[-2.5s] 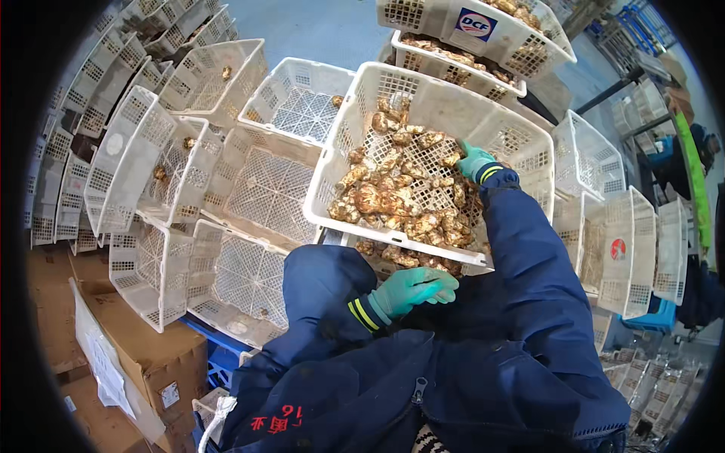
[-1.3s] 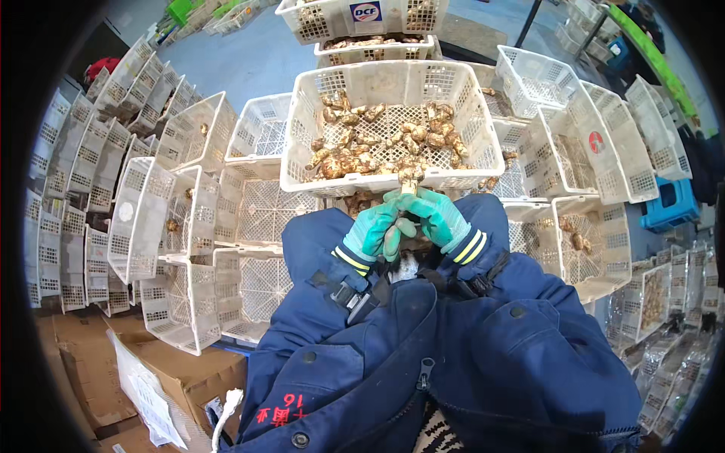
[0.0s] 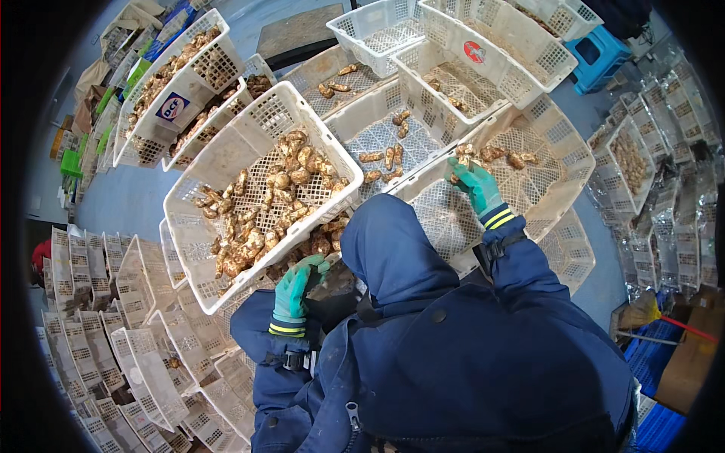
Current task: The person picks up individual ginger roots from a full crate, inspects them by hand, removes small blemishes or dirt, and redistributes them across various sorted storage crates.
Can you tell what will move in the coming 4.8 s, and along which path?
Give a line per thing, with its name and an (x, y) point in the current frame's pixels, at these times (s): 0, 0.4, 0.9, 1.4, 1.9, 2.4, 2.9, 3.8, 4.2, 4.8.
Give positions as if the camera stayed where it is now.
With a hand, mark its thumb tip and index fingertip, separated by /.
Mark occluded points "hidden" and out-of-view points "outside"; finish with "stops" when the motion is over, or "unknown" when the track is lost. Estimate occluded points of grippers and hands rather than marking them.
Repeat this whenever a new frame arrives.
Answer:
ginger root with pale stem: (461, 160) (472, 157) (484, 155) (484, 155) (484, 155) hidden hidden hidden hidden hidden
ginger root with round brown cap: hidden hidden hidden hidden hidden (268, 161) (292, 144) (266, 277) stops
left hand: (304, 269)/(316, 258) (309, 269)/(323, 259) (301, 280)/(317, 268) (302, 278)/(320, 265) (306, 274)/(321, 263) (315, 277)/(330, 266) (318, 280)/(331, 265) (284, 279)/(290, 260) (270, 279)/(280, 259) (273, 275)/(279, 262)
right hand: (460, 166)/(454, 164) (492, 146)/(476, 145) (305, 219)/(290, 212) (261, 230)/(286, 243) (292, 235)/(277, 226) (274, 168)/(267, 152) (300, 166)/(303, 156) (301, 301)/(287, 297) (306, 293)/(294, 273) (301, 297)/(275, 269)

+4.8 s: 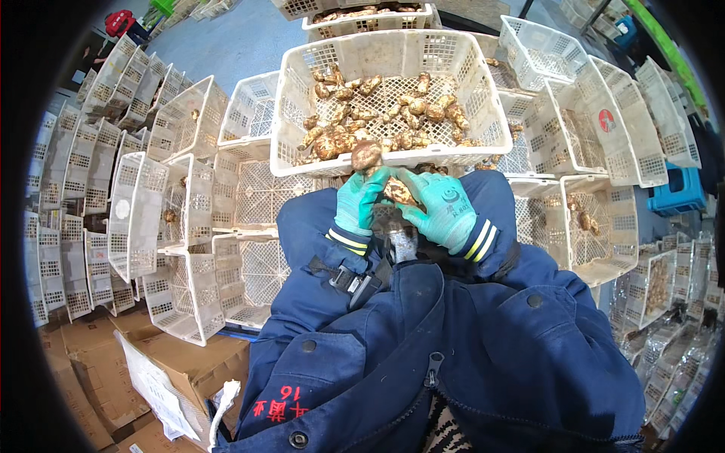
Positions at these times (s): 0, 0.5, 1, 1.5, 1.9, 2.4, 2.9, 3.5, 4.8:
ginger root with round brown cap: (378, 171) (541, 139) hidden hidden hidden hidden hidden hidden hidden
ginger root with brown cap and slim stem: hidden hidden hidden hidden (446, 102) (389, 152) (407, 161) hidden hidden
long thick mottled ginger root: hidden hidden hidden hidden hidden (425, 105) (425, 105) (425, 105) (416, 154)
left hand: (374, 176)/(383, 169) (365, 165)/(401, 186) (381, 164)/(416, 188) (389, 174)/(420, 189) (400, 178)/(426, 183) (390, 179)/(414, 186) (387, 178)/(408, 203) (432, 206)/(443, 194) (394, 176)/(431, 183)
right hand: (403, 210)/(398, 169) (554, 174)/(546, 169) (599, 156)/(588, 155) (454, 120)/(459, 115) (447, 105)/(455, 102) (398, 157)/(393, 138) (401, 181)/(387, 176) (620, 170)/(595, 166) (436, 141)/(403, 117)

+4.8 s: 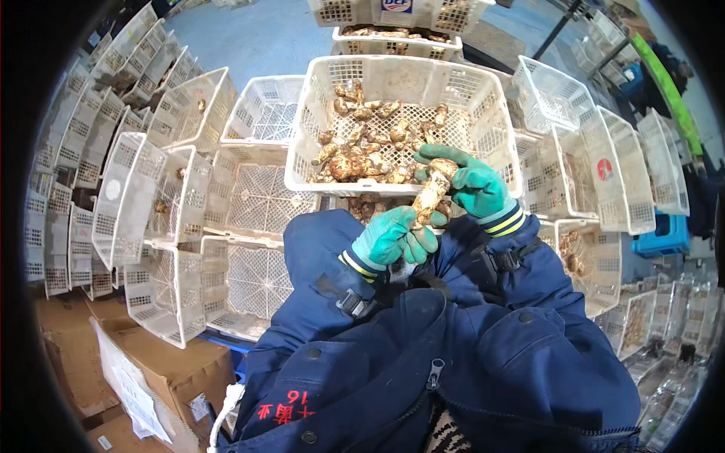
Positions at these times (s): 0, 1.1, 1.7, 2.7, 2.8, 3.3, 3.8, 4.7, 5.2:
long thick mottled ginger root: (433, 190) (581, 245) hidden hidden hidden hidden hidden hidden hidden
large reddish-brown ginger root: (348, 166) (348, 166) (359, 164) (403, 202) (394, 199) (394, 205) (386, 197) (399, 210) (449, 206)
left hand: (410, 209)/(443, 220) (430, 242)/(437, 240) (432, 242)/(439, 241) (404, 210)/(419, 186) (396, 200)/(406, 179) (399, 211)/(418, 186) (396, 206)/(401, 186) (381, 193)/(394, 183) (367, 194)/(390, 192)
right hand: (458, 182)/(427, 152) (592, 239)/(579, 234) (380, 167)/(381, 149) (434, 201)/(404, 202) (430, 219)/(408, 219) (426, 235)/(419, 254) (428, 222)/(422, 216) (405, 228)/(396, 222) (460, 226)/(440, 225)

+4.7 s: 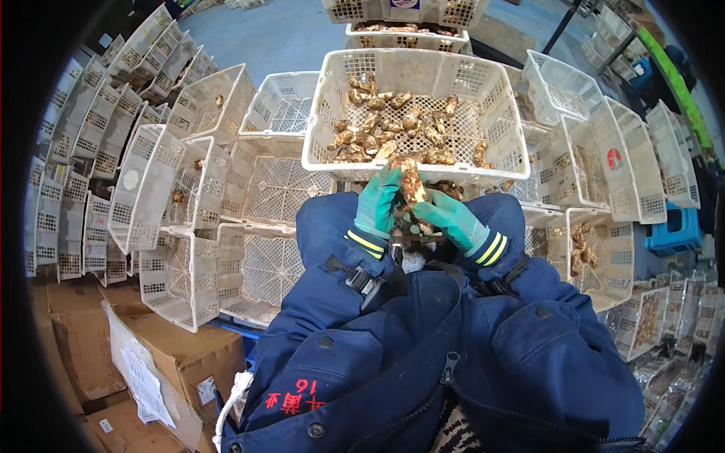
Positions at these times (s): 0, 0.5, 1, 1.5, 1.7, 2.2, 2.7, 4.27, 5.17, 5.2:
large reddish-brown ginger root: (411, 188) (464, 181) (551, 158) (510, 132) (509, 114) hidden hidden hidden hidden hidden
ginger root with wide flat cap: hidden hidden hidden hidden hidden hidden (342, 118) (386, 172) (449, 171) (459, 168)
left hand: (393, 173)/(406, 164) (380, 174)/(403, 174) (392, 176)/(417, 183) (387, 181)/(411, 182) (390, 182)/(413, 184) (413, 175)/(432, 173) (422, 188)/(441, 184) (391, 180)/(404, 165) (406, 189)/(417, 174) (407, 188)/(418, 174)
right hand: (416, 206)/(408, 202) (469, 202)/(450, 202) (545, 162)/(538, 162) (511, 128)/(507, 131) (509, 110)/(501, 111) (508, 42)/(493, 37) (361, 140)/(350, 125) (423, 212)/(417, 179) (413, 206)/(412, 206) (414, 203)/(413, 203)

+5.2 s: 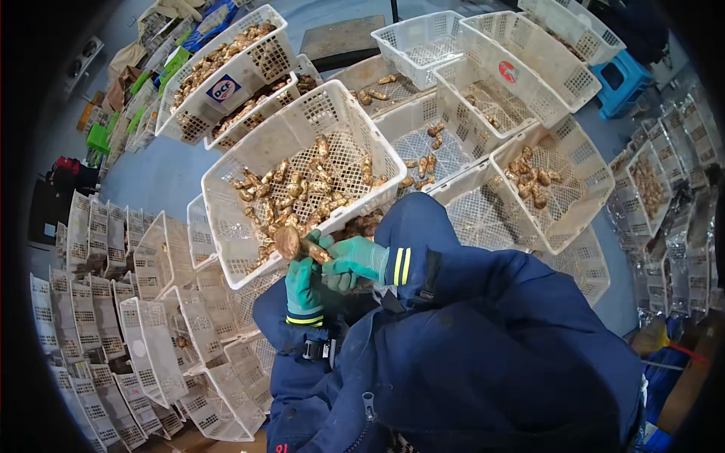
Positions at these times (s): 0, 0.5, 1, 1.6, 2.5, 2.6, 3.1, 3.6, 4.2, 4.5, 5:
ginger root with wide flat cap: (298, 246) (297, 259) (302, 246) (492, 91) hidden hidden hidden (485, 80) stops
long pale ginger root: (292, 232) (292, 232) (292, 232) (292, 232) (292, 232) (292, 232) (291, 239) (245, 233) (286, 261) (306, 250) (301, 252)
left hand: (307, 261)/(317, 237) (323, 260)/(334, 241) (326, 261)/(327, 246) (333, 255)/(351, 241) (337, 263)/(347, 246) (336, 264)/(345, 247) (336, 261)/(345, 246) (299, 258)/(311, 235) (300, 269)/(323, 247) (304, 256)/(331, 240) (306, 263)/(327, 251)
right hand: (323, 268)/(321, 269) (331, 270)/(332, 278) (329, 273)/(331, 261) (477, 102)/(472, 108) (299, 221)/(307, 208) (304, 222)/(313, 209) (306, 233)/(307, 220) (282, 225)/(262, 212) (312, 226)/(305, 221) (307, 236)/(307, 228) (309, 256)/(302, 252)

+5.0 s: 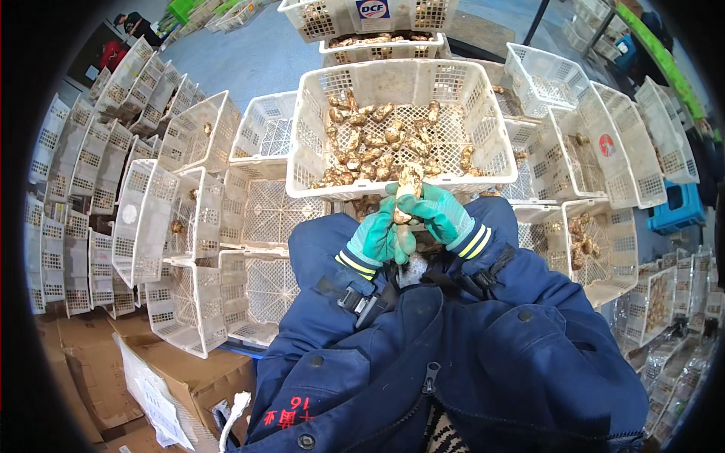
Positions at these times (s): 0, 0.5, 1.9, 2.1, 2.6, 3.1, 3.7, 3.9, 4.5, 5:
long pale ginger root: (407, 193) (511, 152) (536, 213) (526, 208) hidden hidden hidden hidden hidden hidden
small brown ginger root: hidden hidden hidden hidden hidden (335, 180) (336, 187) (330, 195) (358, 146) (379, 196)
left hand: (386, 206)/(411, 205) (404, 216)/(413, 210) (392, 211)/(406, 218) (391, 213)/(404, 219) (428, 220)/(441, 219) (413, 205)/(430, 215) (420, 208)/(435, 208) (415, 204)/(431, 211) (408, 210)/(409, 192) (374, 203)/(392, 185)
right hand: (405, 201)/(390, 194) (496, 162)/(495, 160) (532, 215)/(527, 211) (521, 213)/(517, 210) (537, 107)/(524, 99) (383, 135)/(377, 127) (335, 189)/(329, 181) (328, 198)/(320, 192) (359, 129)/(351, 132) (410, 217)/(389, 200)

